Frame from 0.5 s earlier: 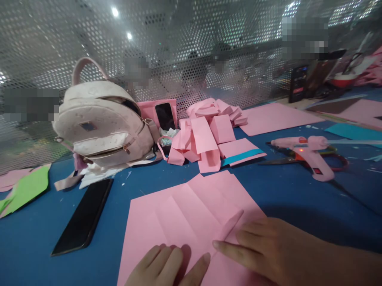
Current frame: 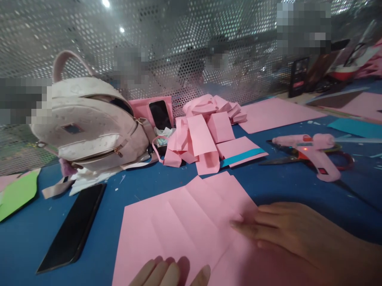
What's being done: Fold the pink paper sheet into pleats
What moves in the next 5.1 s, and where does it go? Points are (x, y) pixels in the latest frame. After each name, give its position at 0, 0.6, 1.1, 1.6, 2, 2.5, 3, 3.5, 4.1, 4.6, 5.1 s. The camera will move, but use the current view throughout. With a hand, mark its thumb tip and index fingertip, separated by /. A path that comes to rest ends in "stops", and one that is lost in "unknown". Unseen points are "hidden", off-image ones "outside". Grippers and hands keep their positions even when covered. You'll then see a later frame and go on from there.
creased pink paper sheet: (191, 232) (192, 242) (185, 251) (184, 247) (189, 244) (187, 239) (188, 234) (187, 235) (195, 240) (203, 229) (201, 232)
right hand: (259, 236)/(227, 225) (249, 233)/(243, 233) (245, 242)/(248, 257) (242, 241)/(241, 248) (248, 241)/(247, 247) (223, 248)/(239, 259) (224, 244)/(240, 248) (227, 245)/(238, 248) (239, 253)/(256, 256) (254, 226)/(264, 236) (243, 225)/(250, 227)

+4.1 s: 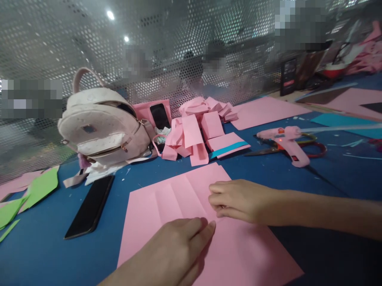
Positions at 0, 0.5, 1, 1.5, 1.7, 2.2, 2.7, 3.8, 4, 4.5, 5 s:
creased pink paper sheet: (182, 207) (188, 199) (188, 203) (183, 213) (182, 216) (174, 231) (176, 229) outside outside (207, 254) (203, 241)
left hand: (202, 249)/(218, 228) (211, 231)/(234, 216) (215, 231)/(231, 212) (165, 266)/(184, 245) (147, 282)/(166, 257) outside (142, 285)/(160, 268) (172, 221)/(174, 249) (170, 209)/(179, 235) (176, 200)/(167, 219) (179, 209)/(175, 231)
right hand: (214, 214)/(226, 216) (225, 194)/(234, 202) (221, 198)/(227, 200) (222, 206)/(230, 203) (222, 208)/(231, 206) (229, 221)/(240, 221) (225, 220)/(235, 226) (149, 207)/(156, 192) (166, 196)/(170, 193) (176, 184)/(180, 186) (178, 172)/(188, 174)

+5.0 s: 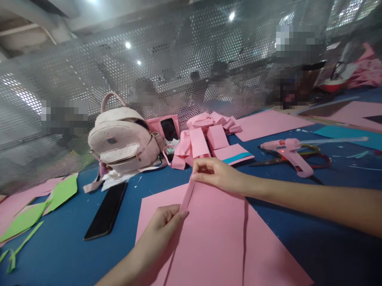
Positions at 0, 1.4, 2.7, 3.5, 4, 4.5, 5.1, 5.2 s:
creased pink paper sheet: (212, 237) outside outside outside outside (225, 264) stops
left hand: (191, 209)/(186, 230) (216, 241)/(187, 249) (180, 282)/outside outside (184, 221)/(171, 241) (206, 211)/(203, 215) (186, 230)/(167, 250) (182, 233)/(163, 254)
right hand: (189, 177)/(197, 180) (210, 232)/(211, 235) (247, 243)/(250, 249) (270, 244)/(279, 255) (230, 247)/(238, 248) (218, 209)/(227, 216) (230, 199)/(240, 201) (232, 196)/(242, 198)

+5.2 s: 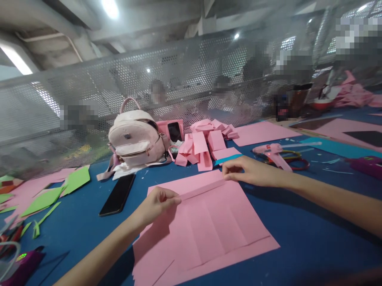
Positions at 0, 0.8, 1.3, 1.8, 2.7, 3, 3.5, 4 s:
creased pink paper sheet: (214, 218) (212, 228) (211, 219) (196, 213) (202, 224) (187, 200) (197, 215) (192, 200)
left hand: (185, 198)/(171, 213) (198, 198)/(182, 209) (188, 189)/(176, 205) (166, 184)/(164, 188) (175, 176)/(178, 169) (158, 179)/(164, 165) (189, 248)/(199, 227) (184, 223)/(199, 210)
right hand: (222, 178)/(230, 180) (207, 192)/(210, 197) (214, 187)/(222, 192) (215, 182)/(227, 187) (193, 184)/(199, 183) (204, 187)/(207, 191) (225, 222)/(237, 223) (221, 192)/(205, 170)

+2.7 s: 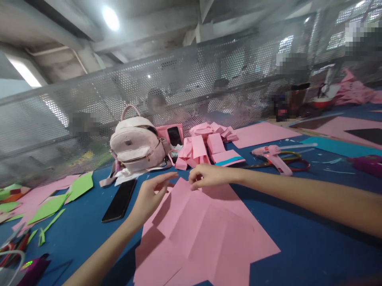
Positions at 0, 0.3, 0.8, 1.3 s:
creased pink paper sheet: (200, 229) (185, 206) (195, 220) (191, 205)
left hand: (172, 181)/(176, 174) (155, 186)/(162, 171) (188, 254)/(198, 232) (182, 228)/(197, 215)
right hand: (191, 189)/(197, 188) (201, 192)/(204, 196) (222, 227)/(234, 228) (218, 197)/(203, 175)

